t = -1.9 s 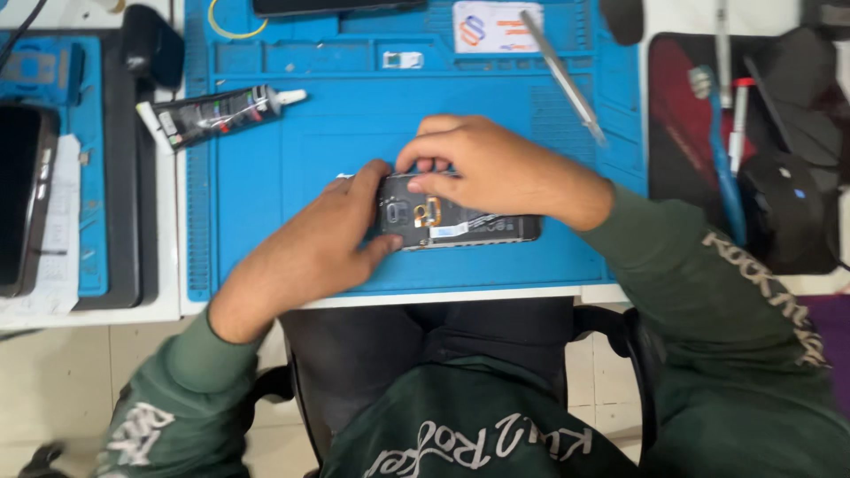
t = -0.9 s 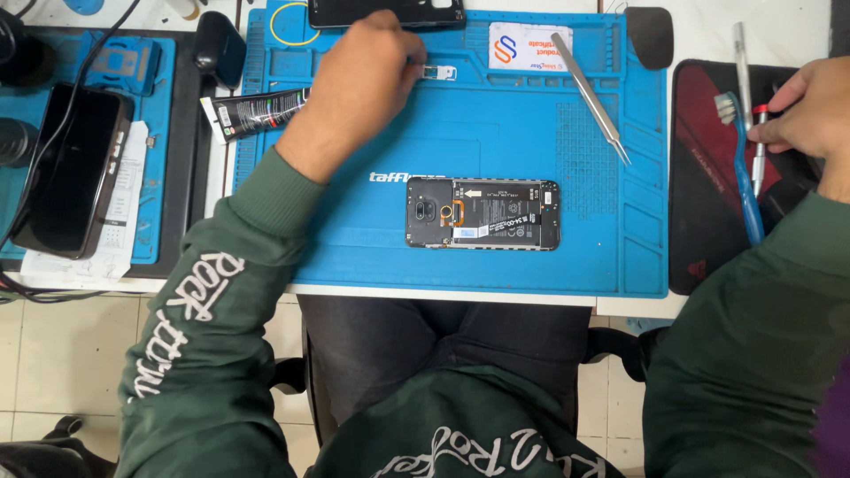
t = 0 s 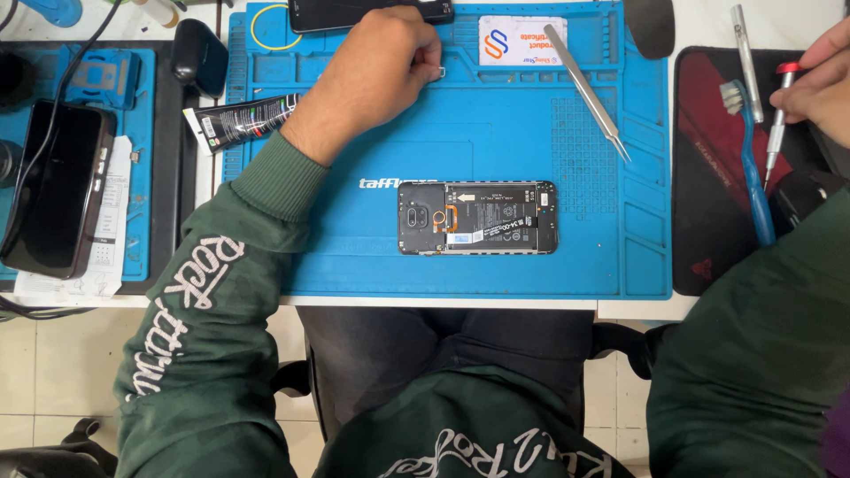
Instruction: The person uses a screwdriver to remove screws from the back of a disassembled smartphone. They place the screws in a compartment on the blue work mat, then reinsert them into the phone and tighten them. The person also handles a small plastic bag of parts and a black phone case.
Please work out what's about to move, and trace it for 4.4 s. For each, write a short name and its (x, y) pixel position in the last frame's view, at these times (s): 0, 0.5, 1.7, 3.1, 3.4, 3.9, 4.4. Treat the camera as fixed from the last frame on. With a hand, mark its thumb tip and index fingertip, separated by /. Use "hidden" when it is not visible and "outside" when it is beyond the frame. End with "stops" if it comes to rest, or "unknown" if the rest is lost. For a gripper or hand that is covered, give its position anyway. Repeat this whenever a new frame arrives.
silver screwdriver with red cap: (777, 126) (801, 63) (572, 74) (544, 115) (553, 113) (507, 144) (476, 172)
small white SIM tray: (433, 72) (429, 121) (406, 128) stops
left hand: (438, 68)/(429, 63) (426, 122)/(428, 112) (412, 56)/(406, 50) (474, 152)/(485, 164) (453, 129)/(474, 121) (423, 263)/(440, 233) (430, 270)/(439, 245)
right hand: (780, 76)/(808, 62) (802, 61)/(794, 80) (588, 74)/outside (521, 132)/(636, 66) (522, 128)/(651, 47) (490, 163)/(562, 74) (462, 205)/(495, 122)

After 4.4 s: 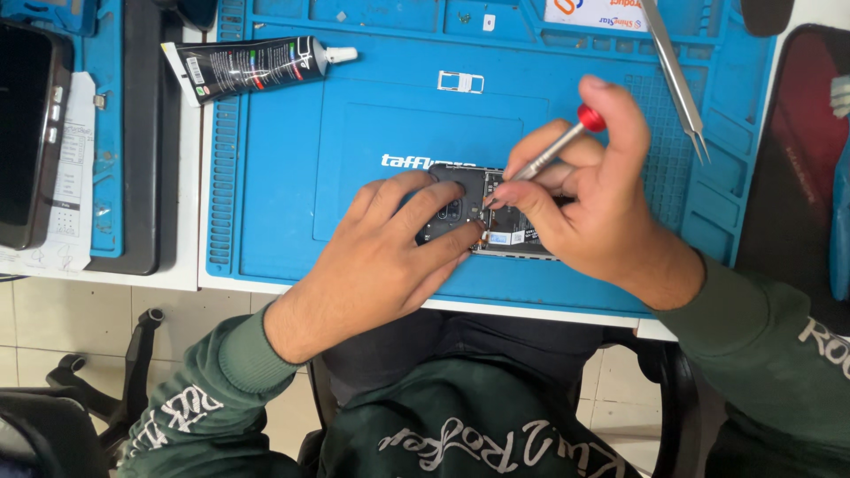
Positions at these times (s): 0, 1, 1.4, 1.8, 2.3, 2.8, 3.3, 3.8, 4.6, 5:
black smartphone with back cover removed: (507, 215) (507, 215) (507, 215) (507, 215) (507, 215) (506, 208) (550, 114) (578, 171) (588, 200) (590, 202)
silver screwdriver with red cap: (545, 157) (506, 176) (573, 135) (641, 92) (721, 43) (755, 78) stops
left hand: (461, 259)/(475, 232) (466, 258)/(478, 231) (466, 259)/(477, 232) (466, 260)/(478, 236) (455, 250)/(459, 217) (448, 218)/(428, 159) (502, 99)/(497, 18) (574, 162)/(595, 34) (570, 188)/(609, 86) (564, 194)/(603, 96)
right hand: (508, 186)/(582, 92) (492, 233)/(494, 188) (512, 224)/(511, 185) (508, 199)/(491, 191) (729, 78)/(760, 38) (522, 274)/(514, 157) (523, 204)/(605, 66) (618, 178)/(659, 87) (602, 190)/(643, 113) (600, 186)/(639, 117)

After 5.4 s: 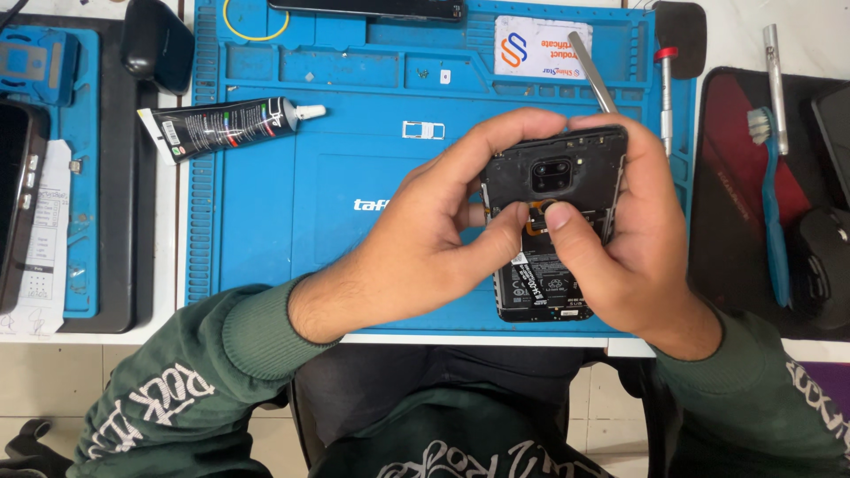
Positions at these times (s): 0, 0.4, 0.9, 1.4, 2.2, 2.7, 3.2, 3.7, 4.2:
black smartphone with back cover removed: (550, 223) (549, 223) (546, 229) (543, 230) (537, 232) (493, 144) (495, 220) stops
metal tweezers: (595, 80) (595, 80) (595, 80) (595, 80) (595, 80) (595, 80) (595, 80) (668, 108) (735, 92)
left hand: (526, 217)/(552, 127) (536, 209)/(544, 130) (534, 224)/(534, 150) (532, 227)/(534, 154) (494, 209)/(530, 134) (440, 116)/(443, 60) (418, 230)/(427, 167) (407, 49)/(409, 37) (413, 42)/(413, 37)
right hand: (554, 211)/(580, 141) (556, 223)/(578, 116) (552, 225)/(572, 150) (553, 218)/(568, 146) (541, 214)/(558, 136) (490, 242)/(548, 90) (528, 237)/(514, 149) (649, 96)/(669, 54) (690, 75)/(725, 63)

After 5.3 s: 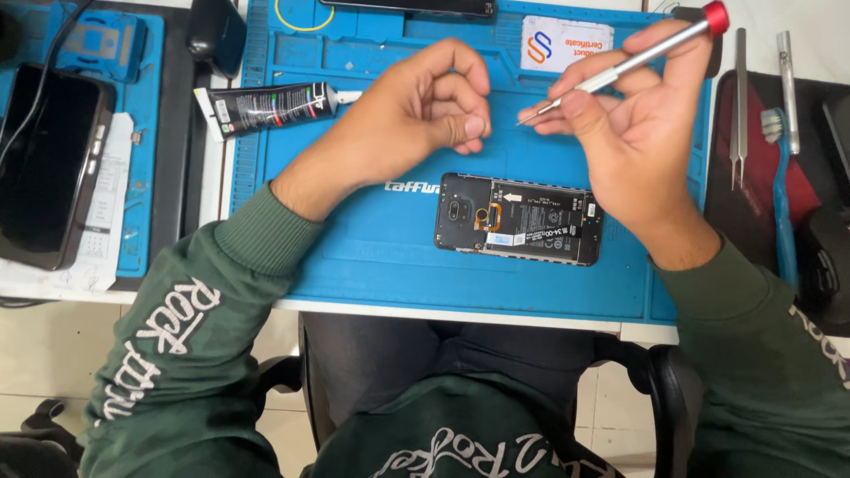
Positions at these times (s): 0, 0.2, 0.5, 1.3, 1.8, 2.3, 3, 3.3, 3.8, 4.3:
silver screwdriver with red cap: (624, 68) (617, 84) (617, 106) (608, 110) (602, 113) (587, 111) (591, 123) (590, 132) (588, 120) (585, 117)
left hand: (480, 128)/(482, 97) (495, 135)/(503, 105) (502, 138)/(510, 118) (501, 138)/(508, 126) (501, 141)/(507, 122) (477, 125)/(490, 103) (492, 139)/(492, 125) (493, 138)/(491, 127) (479, 136)/(478, 122) (484, 138)/(484, 123)
right hand: (572, 96)/(627, 56) (570, 107)/(624, 69) (565, 123)/(622, 96) (559, 129)/(615, 95) (552, 131)/(606, 99) (545, 137)/(591, 94) (544, 140)/(597, 109) (537, 148)/(593, 120) (539, 144)/(590, 113) (538, 140)/(588, 110)

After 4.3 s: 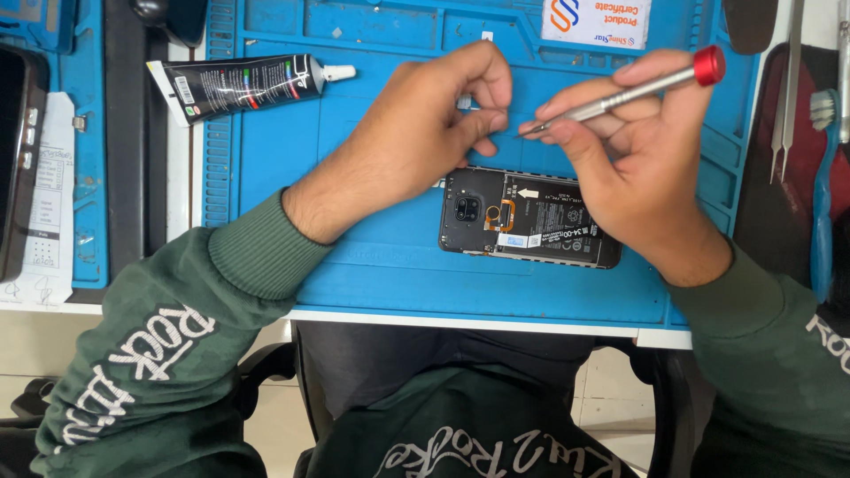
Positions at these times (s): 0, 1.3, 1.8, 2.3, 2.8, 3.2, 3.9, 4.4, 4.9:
silver screwdriver with red cap: (619, 98) (654, 75) (655, 87) (650, 101) (595, 113) (566, 131) (554, 150) (544, 145) (564, 137)
left hand: (494, 117)/(496, 100) (516, 126)/(521, 94) (514, 122)/(512, 98) (513, 126)/(513, 97) (487, 167)/(528, 119) (472, 173)/(528, 123) (454, 118)/(464, 102) (458, 116)/(464, 96) (458, 182)/(458, 153)
right hand: (558, 121)/(623, 89) (603, 107)/(798, 9) (589, 117)/(839, 23) (580, 122)/(785, 68) (544, 148)/(671, 37) (527, 169)/(606, 79) (544, 156)/(565, 117) (545, 140)/(543, 105) (543, 143)/(620, 69)

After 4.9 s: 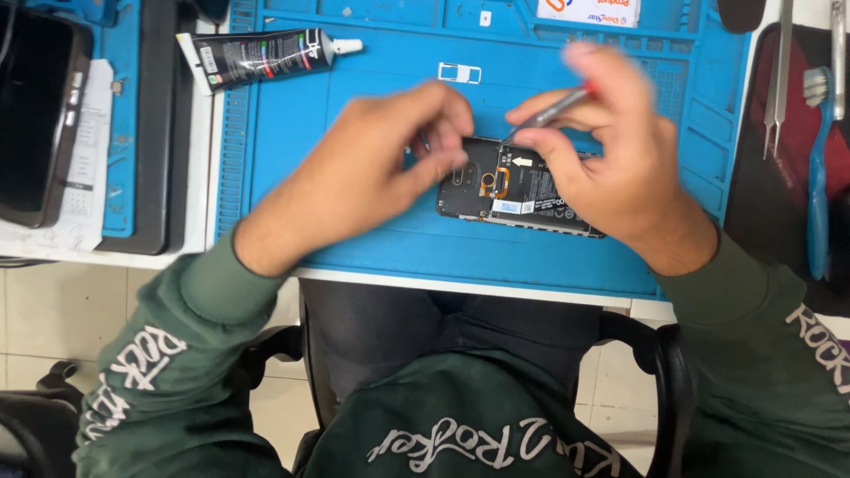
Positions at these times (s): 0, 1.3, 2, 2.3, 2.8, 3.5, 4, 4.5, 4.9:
silver screwdriver with red cap: (551, 113) (519, 175) (511, 210) (516, 219) (499, 210) (531, 151) (518, 156) (512, 166) (513, 163)
left hand: (456, 159)/(455, 130) (464, 234)/(480, 186) (419, 94)/(437, 67) (486, 109)/(487, 106) (457, 86)/(445, 82) (442, 214)/(435, 201) stops
right hand: (535, 123)/(596, 43) (497, 197)/(521, 125) (520, 221)/(517, 200) (530, 233)/(537, 193) (519, 221)/(504, 194) (505, 172)/(581, 88) (491, 172)/(560, 91) (483, 180)/(537, 115) (487, 178)/(550, 110)

